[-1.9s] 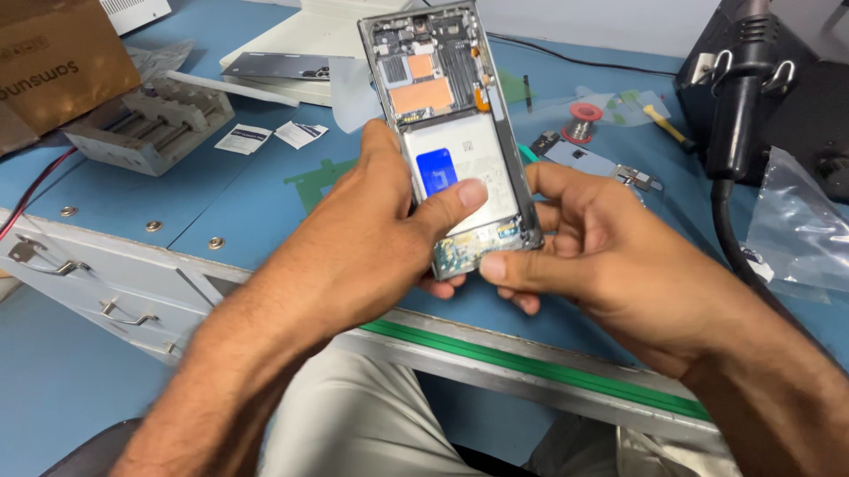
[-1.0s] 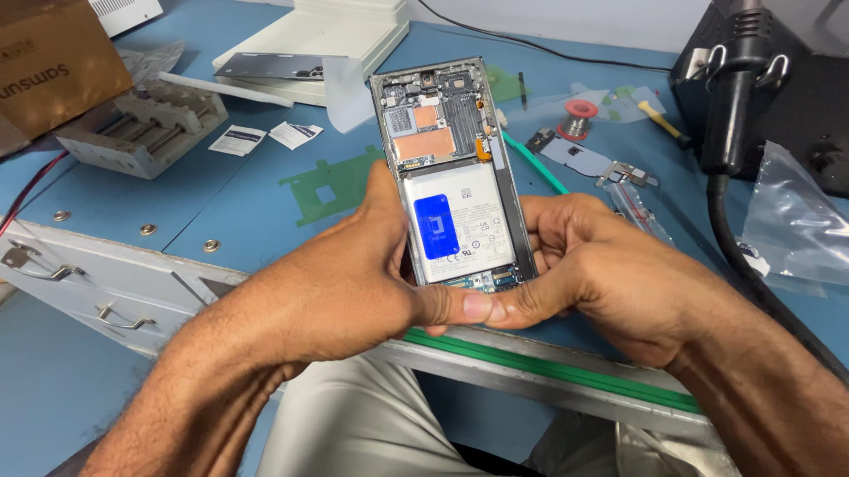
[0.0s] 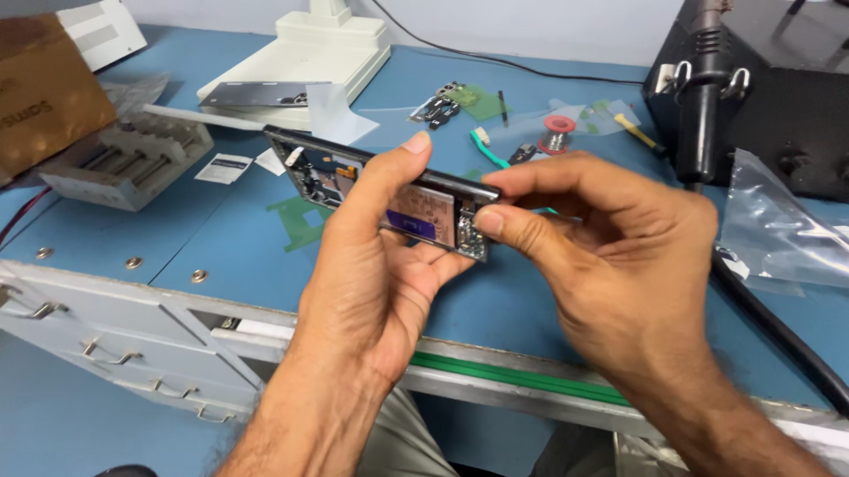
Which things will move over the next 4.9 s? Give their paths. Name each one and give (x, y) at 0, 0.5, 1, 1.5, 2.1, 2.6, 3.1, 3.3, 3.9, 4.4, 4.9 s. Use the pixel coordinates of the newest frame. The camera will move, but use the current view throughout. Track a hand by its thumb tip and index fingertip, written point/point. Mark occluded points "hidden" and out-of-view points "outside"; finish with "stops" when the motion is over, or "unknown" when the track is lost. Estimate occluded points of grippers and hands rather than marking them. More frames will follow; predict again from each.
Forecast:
black smartphone with exposed back: (387, 189) (372, 179) (309, 180) (314, 163) (333, 147) (358, 167) (413, 194) (421, 202) (439, 241) (393, 276) (410, 291)
left hand: (411, 139)/(431, 155) (396, 141)/(420, 162) (364, 175)/(361, 137) (384, 175)/(353, 73) (418, 176)/(391, 68) (423, 196)/(438, 102) (476, 237)/(499, 158) (474, 250)/(513, 182) (475, 299)/(521, 219) (389, 327)/(466, 297) (410, 339)/(475, 327)
right hand: (491, 217)/(497, 176) (488, 200)/(495, 194) (456, 239)/(473, 193) (466, 237)/(466, 165) (514, 152)/(492, 183) (503, 183)/(499, 167) (465, 149)/(436, 94) (461, 127)/(433, 86) (464, 95)/(440, 94) (469, 163)/(435, 145) (449, 165)/(447, 181)

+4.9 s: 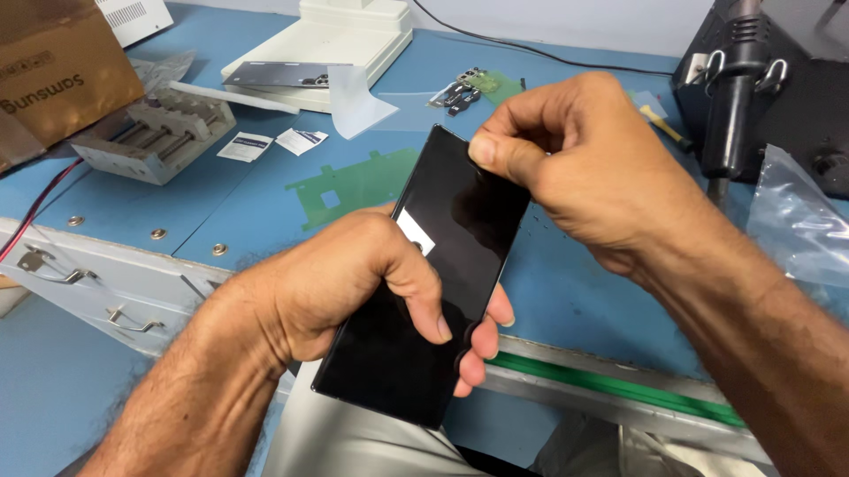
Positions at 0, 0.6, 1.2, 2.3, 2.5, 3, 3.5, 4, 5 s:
black smartphone with exposed back: (427, 272) (422, 271) (430, 194) (452, 206) (460, 211) (477, 222) (487, 245) (437, 249) (415, 224)
left hand: (426, 318)/(491, 311) (418, 296)/(466, 315) (442, 184)/(386, 157) (463, 196)/(403, 173) (470, 211)/(405, 183) (504, 212)/(417, 190) (483, 244)/(434, 180) (513, 224)/(446, 179) (531, 249)/(461, 200)
right hand: (472, 146)/(468, 163) (493, 152)/(467, 152) (554, 178)/(545, 175) (480, 154)/(552, 199) (452, 157)/(438, 135) (409, 130)/(444, 166) (428, 109)/(440, 137) (522, 141)/(504, 142) (417, 130)/(504, 161)

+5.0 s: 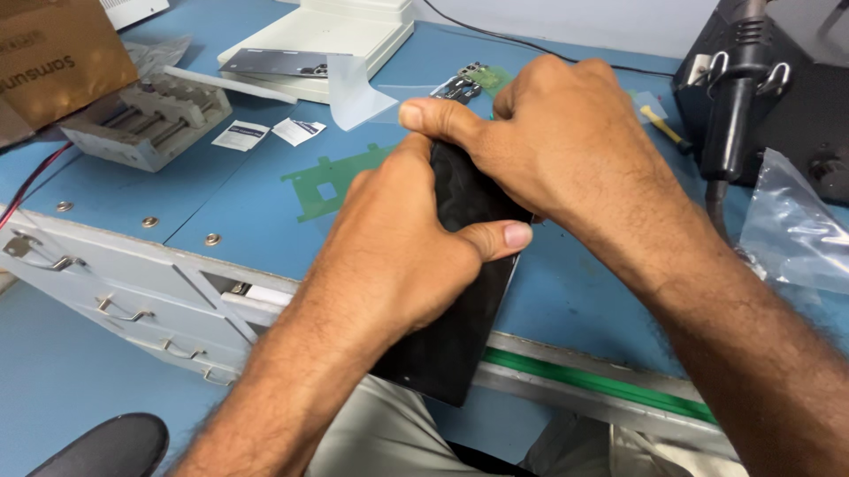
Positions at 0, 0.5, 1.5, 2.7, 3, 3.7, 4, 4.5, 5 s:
black smartphone with exposed back: (411, 212) (414, 210) (399, 158) (438, 159) (434, 128) (420, 107) (426, 106) (417, 105) (413, 122)
left hand: (529, 238)/(458, 189) (456, 235)/(431, 108) (452, 154)/(320, 80) (405, 77)/(350, 53) (508, 146)/outside (519, 109)/outside (525, 107)/outside (511, 138)/(276, 12) (458, 113)/(281, 37)
right hand: (414, 115)/(502, 149) (497, 138)/(459, 110) (483, 200)/(500, 137) (522, 213)/(545, 159) (529, 192)/(567, 124) (575, 160)/(597, 111) (598, 132)/(620, 127) (612, 122)/(622, 131) (593, 142)/(603, 151)

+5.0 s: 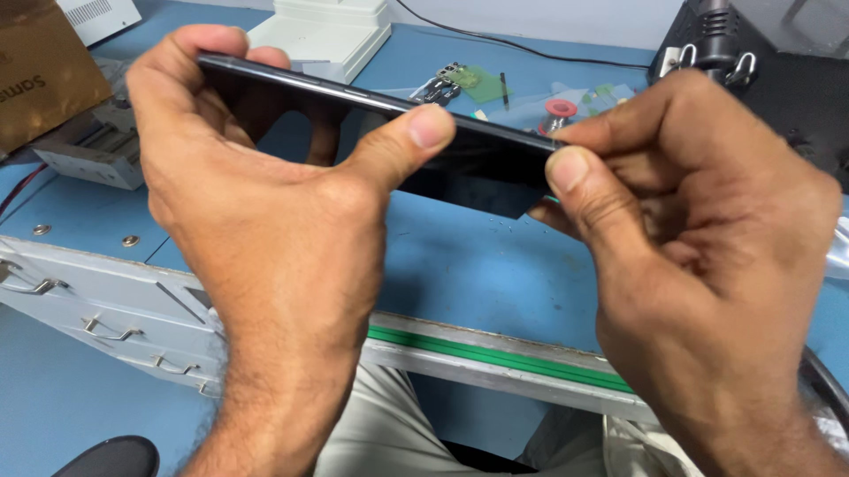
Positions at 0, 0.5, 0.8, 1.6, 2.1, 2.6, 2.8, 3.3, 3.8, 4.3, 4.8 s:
black smartphone with exposed back: (385, 130) (405, 153) (432, 171) (453, 207) (459, 197) (434, 190) (441, 205) (441, 195) (437, 189) (430, 163) (456, 187)
left hand: (430, 119)/(247, 48) (361, 103)/(315, 31) (388, 114)/(363, 15) (374, 169)/(362, 157) (401, 154)/(422, 217) (437, 239)/(410, 212) (433, 245)/(396, 223) (435, 234)/(394, 214) (442, 227)/(420, 191) (463, 184)/(410, 140) (482, 223)/(441, 173)
right hand: (565, 145)/(576, 153) (522, 235)/(534, 176) (488, 292)/(456, 247) (446, 310)/(512, 219) (446, 293)/(529, 215) (501, 239)/(471, 242) (502, 254)/(460, 263) (502, 283)/(472, 257) (517, 269)/(499, 262) (511, 196)/(494, 213) (527, 144)/(525, 152)

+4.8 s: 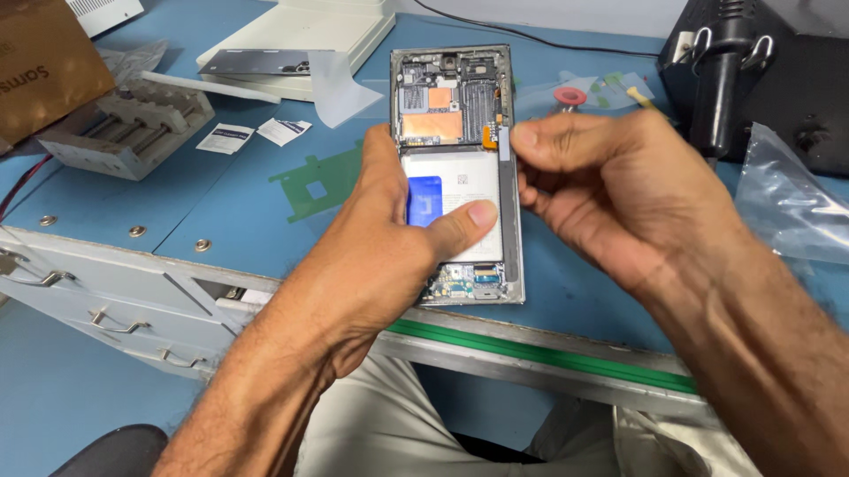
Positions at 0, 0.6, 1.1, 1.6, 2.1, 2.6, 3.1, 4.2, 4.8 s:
black smartphone with exposed back: (458, 172) (452, 202) (416, 186) (414, 217) (424, 216) (430, 220) (439, 250) (408, 221) (399, 224)
left hand: (484, 208)/(442, 159) (483, 233)/(443, 188) (436, 141)/(506, 183) (363, 126)/(549, 183) (406, 127)/(577, 193) (406, 130)/(585, 206) (429, 158)/(592, 235) (414, 123)/(462, 204) (387, 127)/(429, 181)
right hand: (530, 128)/(527, 136) (505, 135)/(468, 82) (513, 71)/(497, 59) (517, 122)/(505, 108) (508, 73)/(509, 131) (517, 83)/(478, 56) (492, 75)/(484, 110) (377, 222)/(467, 62) (332, 285)/(458, 48)

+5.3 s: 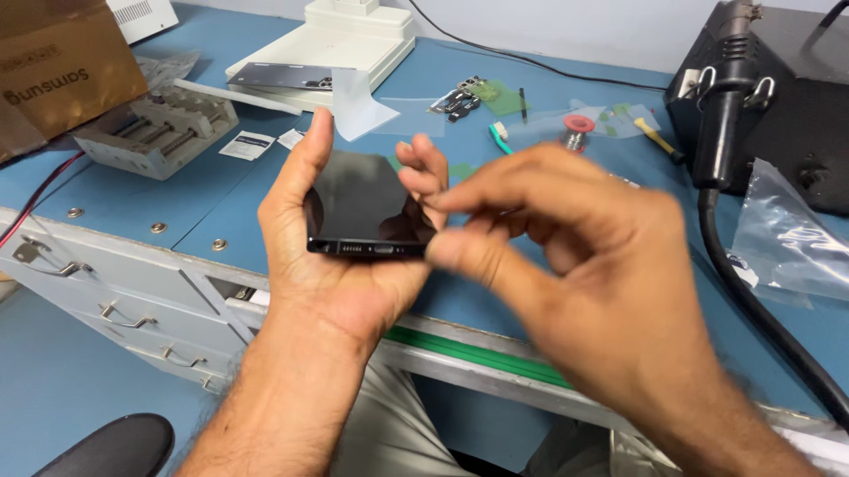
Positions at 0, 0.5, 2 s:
black smartphone with exposed back: (365, 209) (353, 219) (317, 194)
left hand: (316, 112)/(390, 146) (334, 141)/(382, 157) (271, 93)/(352, 165)
right hand: (450, 255)/(444, 212) (419, 276)/(392, 253) (527, 90)/(540, 90)

